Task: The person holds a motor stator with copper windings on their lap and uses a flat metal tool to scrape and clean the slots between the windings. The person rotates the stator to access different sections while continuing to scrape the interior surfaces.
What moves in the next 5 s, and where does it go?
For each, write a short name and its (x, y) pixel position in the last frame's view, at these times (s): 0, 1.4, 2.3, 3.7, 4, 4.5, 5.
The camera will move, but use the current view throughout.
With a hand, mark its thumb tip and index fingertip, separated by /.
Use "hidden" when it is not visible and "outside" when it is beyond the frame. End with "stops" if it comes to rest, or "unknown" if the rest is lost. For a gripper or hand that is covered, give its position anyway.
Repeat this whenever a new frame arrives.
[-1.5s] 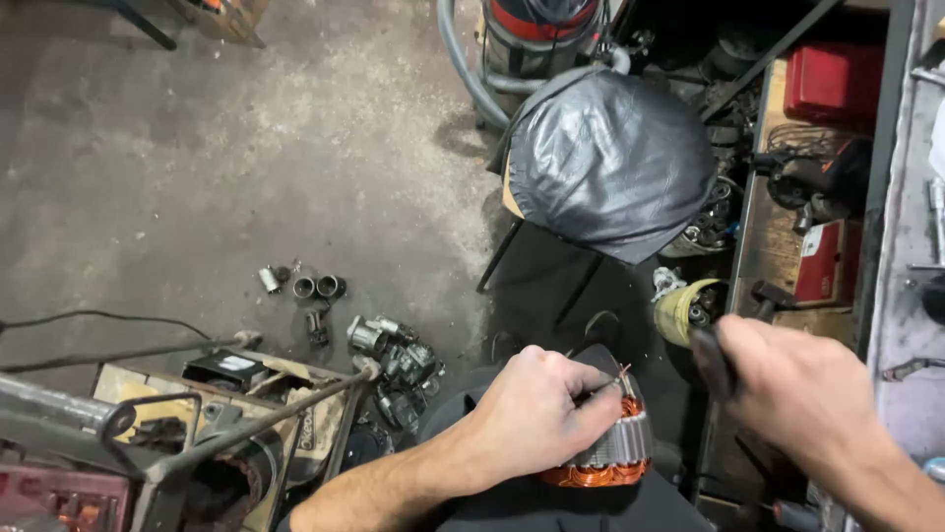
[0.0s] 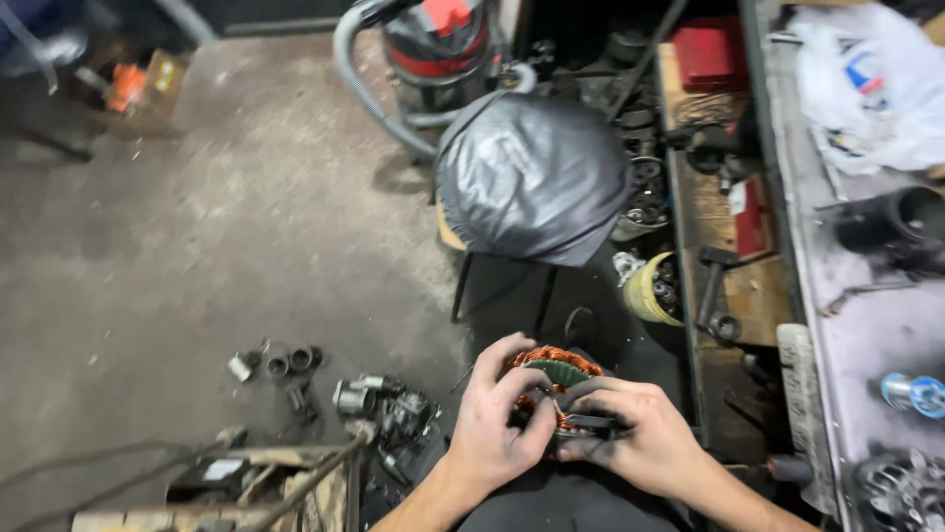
copper-wound motor stator: (555, 387) (589, 412) (595, 417) (597, 428) (578, 422) (555, 409) (551, 411)
hacksaw-blade scraper with black grip: (594, 423) (666, 351) (646, 389) (632, 388) (629, 386) (603, 373) (597, 372)
left hand: (547, 403)/(544, 380) (612, 361)/(613, 345) (607, 370)/(595, 376) (614, 377)/(587, 390) (597, 375)/(588, 374) (565, 364)/(575, 370) (557, 364)/(567, 369)
right hand: (562, 457)/(567, 415) (645, 364)/(643, 357) (632, 371)/(673, 382) (629, 363)/(665, 380) (610, 387)/(636, 387) (591, 370)/(622, 379) (594, 373)/(615, 375)

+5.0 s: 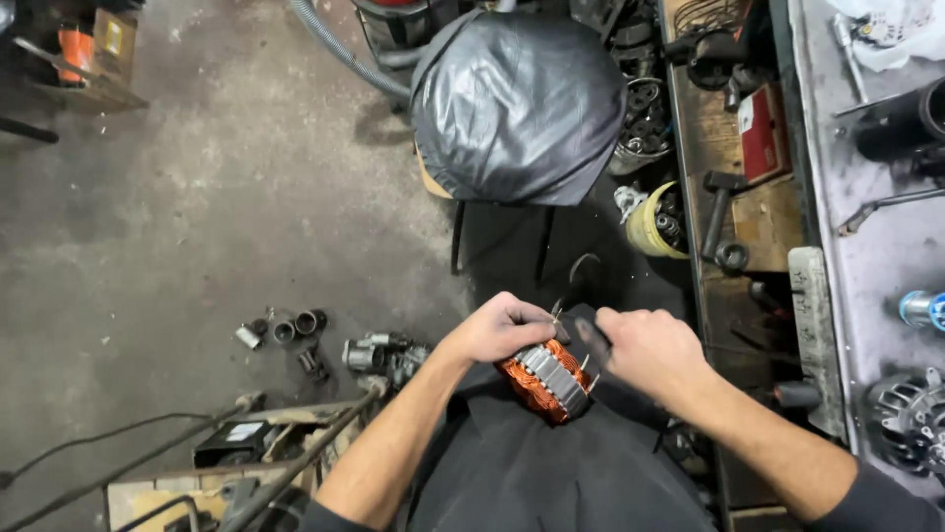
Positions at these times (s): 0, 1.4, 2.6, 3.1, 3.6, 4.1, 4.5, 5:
copper-wound motor stator: (548, 380) (569, 387) (563, 386) (549, 409) (553, 410) (556, 409) (562, 428) (576, 435)
hacksaw-blade scraper with black grip: (595, 337) (610, 357) (590, 355) (664, 306) (604, 307) (620, 333) (616, 357) (628, 354)
left hand: (552, 331)/(563, 336) (582, 357)/(576, 354) (548, 329)/(554, 311) (562, 359)/(587, 347) (583, 351)/(587, 338) (574, 337)/(575, 328) (574, 344)/(576, 339) (581, 352)/(571, 359)
right hand: (592, 339)/(615, 339) (599, 342)/(633, 346) (592, 403)/(581, 353) (646, 325)/(632, 318) (616, 318)/(606, 293) (617, 335)/(642, 332) (613, 352)/(641, 342) (632, 368)/(643, 349)

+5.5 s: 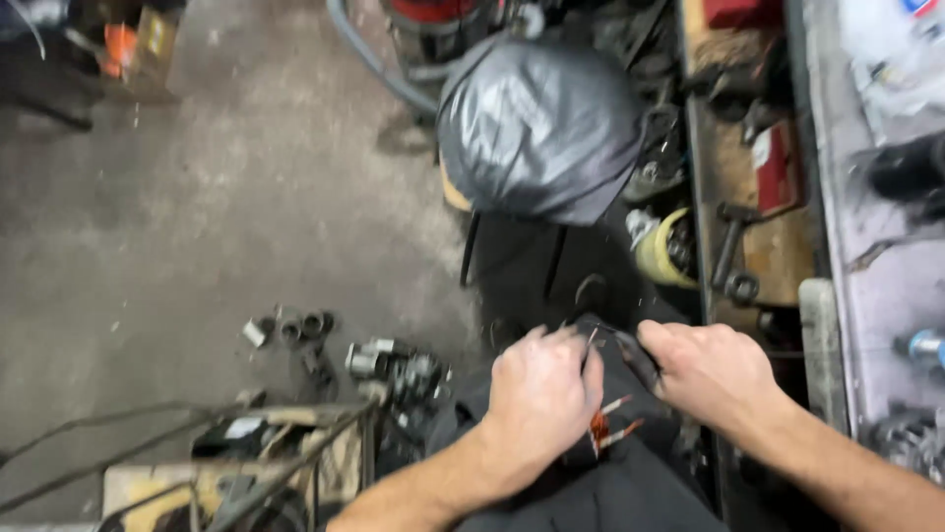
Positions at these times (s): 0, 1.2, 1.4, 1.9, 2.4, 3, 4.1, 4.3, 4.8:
copper-wound motor stator: (589, 436) (569, 385) (566, 390) (565, 388) (567, 383) (566, 389) (558, 389) (556, 396) (564, 396)
hacksaw-blade scraper with black grip: (636, 356) (627, 326) (619, 334) (616, 328) (607, 321) (623, 283) (593, 325) (598, 312) (602, 325)
left hand: (595, 351)/(582, 359) (581, 326)/(592, 312) (574, 331)/(587, 321) (570, 332)/(585, 324) (565, 331)/(581, 319) (559, 337)/(578, 328) (548, 337)/(565, 328) (546, 344)/(565, 335) (564, 338)/(567, 326)
right hand: (640, 356)/(656, 345) (644, 334)/(653, 326) (648, 324)/(656, 309) (642, 328)/(634, 313) (629, 317)/(628, 306) (623, 297)/(628, 286) (604, 311)/(606, 297) (605, 290)/(613, 272) (603, 310)/(617, 297)

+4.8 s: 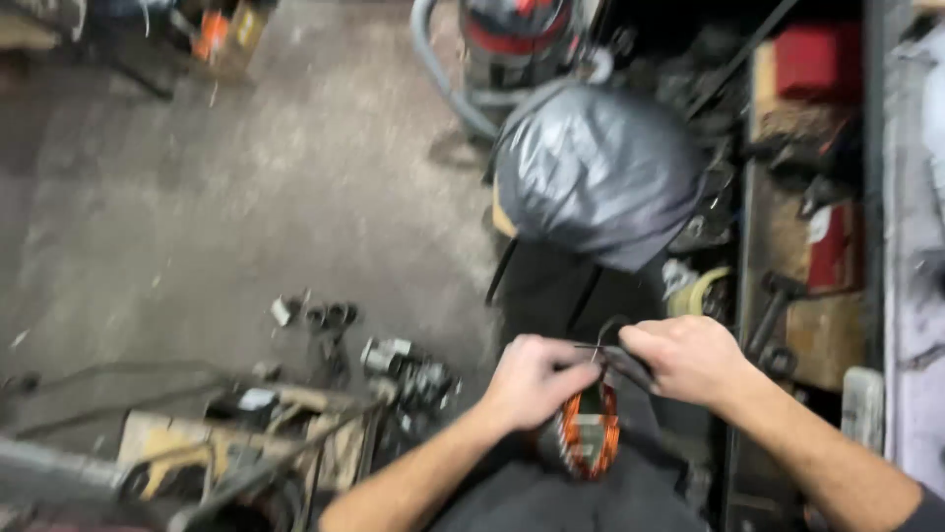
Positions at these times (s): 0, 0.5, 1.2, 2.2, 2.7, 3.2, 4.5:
copper-wound motor stator: (585, 429) (589, 436) (592, 437) (565, 468) (568, 474) (568, 487) (567, 479)
hacksaw-blade scraper with black grip: (628, 362) (638, 366) (737, 348) (655, 387) (655, 390) (658, 382) (665, 398)
left hand: (592, 370)/(595, 358) (597, 364)/(598, 357) (600, 368)/(596, 365) (576, 381)/(598, 367) (585, 400)/(591, 409) (585, 422)/(596, 425) (570, 412)/(592, 418)
right hand: (631, 347)/(646, 336) (635, 348)/(659, 339) (646, 320)/(676, 327) (644, 381)/(648, 379) (644, 394)/(665, 379) (657, 399)/(674, 387) (641, 364)/(679, 358)

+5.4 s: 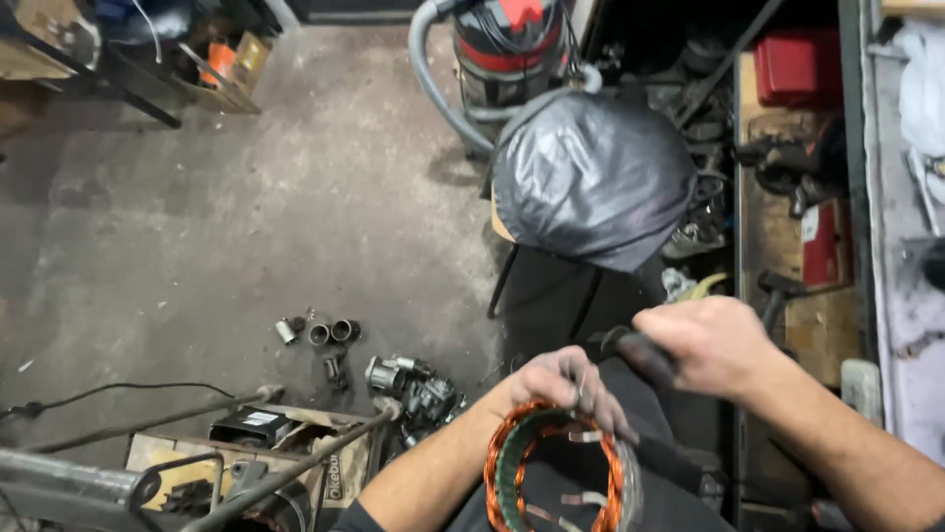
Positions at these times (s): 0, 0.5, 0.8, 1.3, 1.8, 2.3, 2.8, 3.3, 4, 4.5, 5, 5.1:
copper-wound motor stator: (563, 468) (565, 474) (564, 466) (562, 463) (563, 459) (565, 455) (554, 464) (540, 460) (529, 472) (541, 473) (549, 480) (555, 481)
hacksaw-blade scraper with black grip: (647, 356) (662, 345) (659, 375) (650, 387) (641, 388) (647, 391) (670, 356) (679, 418) (653, 390) (641, 420) (669, 370) (682, 373)
left hand: (563, 398)/(581, 407) (570, 415)/(584, 419) (571, 402)/(587, 400) (571, 401)/(581, 406) (568, 391)/(584, 401) (571, 389)/(584, 400) (552, 398)/(580, 408) (541, 405)/(567, 388) (525, 414)/(566, 390) (561, 402)/(560, 372) (574, 409)/(582, 397) (579, 407)/(587, 398)
right hand: (630, 371)/(652, 354) (642, 349)/(672, 344) (641, 343)/(674, 332) (665, 371)/(658, 349) (632, 378)/(648, 361) (639, 384)/(651, 361) (644, 345)/(672, 336) (644, 495)/(608, 426) (604, 502)/(561, 447) (600, 491)/(574, 453) (684, 388)/(667, 357) (673, 382)/(666, 354)

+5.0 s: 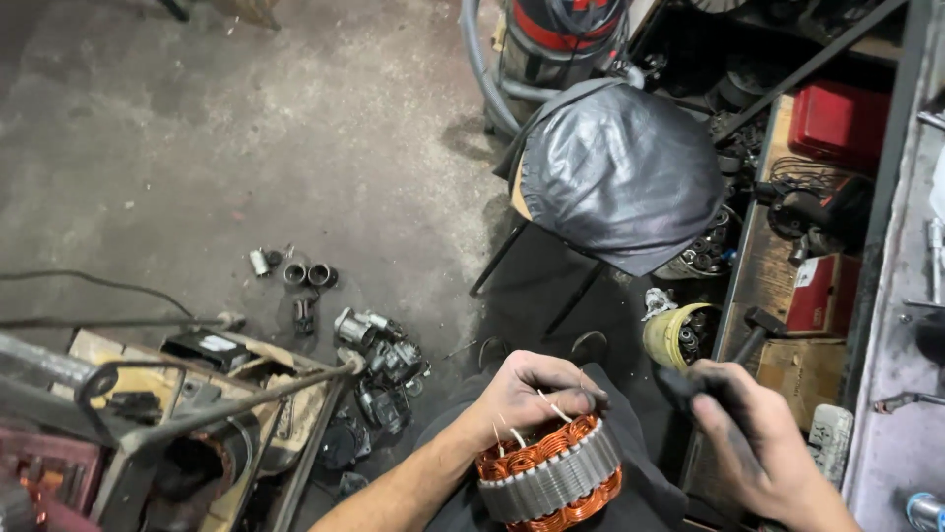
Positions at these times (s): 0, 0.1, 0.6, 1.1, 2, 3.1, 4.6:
hacksaw-blade scraper with black grip: (688, 389) (695, 394) (666, 388) (661, 383) (649, 388) (643, 426) (651, 407)
left hand: (589, 407)/(597, 398) (591, 406)/(600, 399) (599, 429)/(607, 420) (589, 418)/(601, 413) (594, 411)/(602, 405) (604, 412)/(607, 400) (613, 405)/(607, 392)
right hand: (700, 409)/(689, 376) (684, 401)/(681, 373) (677, 413)/(679, 392) (635, 387)/(673, 388) (638, 403)/(667, 389) (664, 407)/(675, 389) (677, 413)/(674, 398)

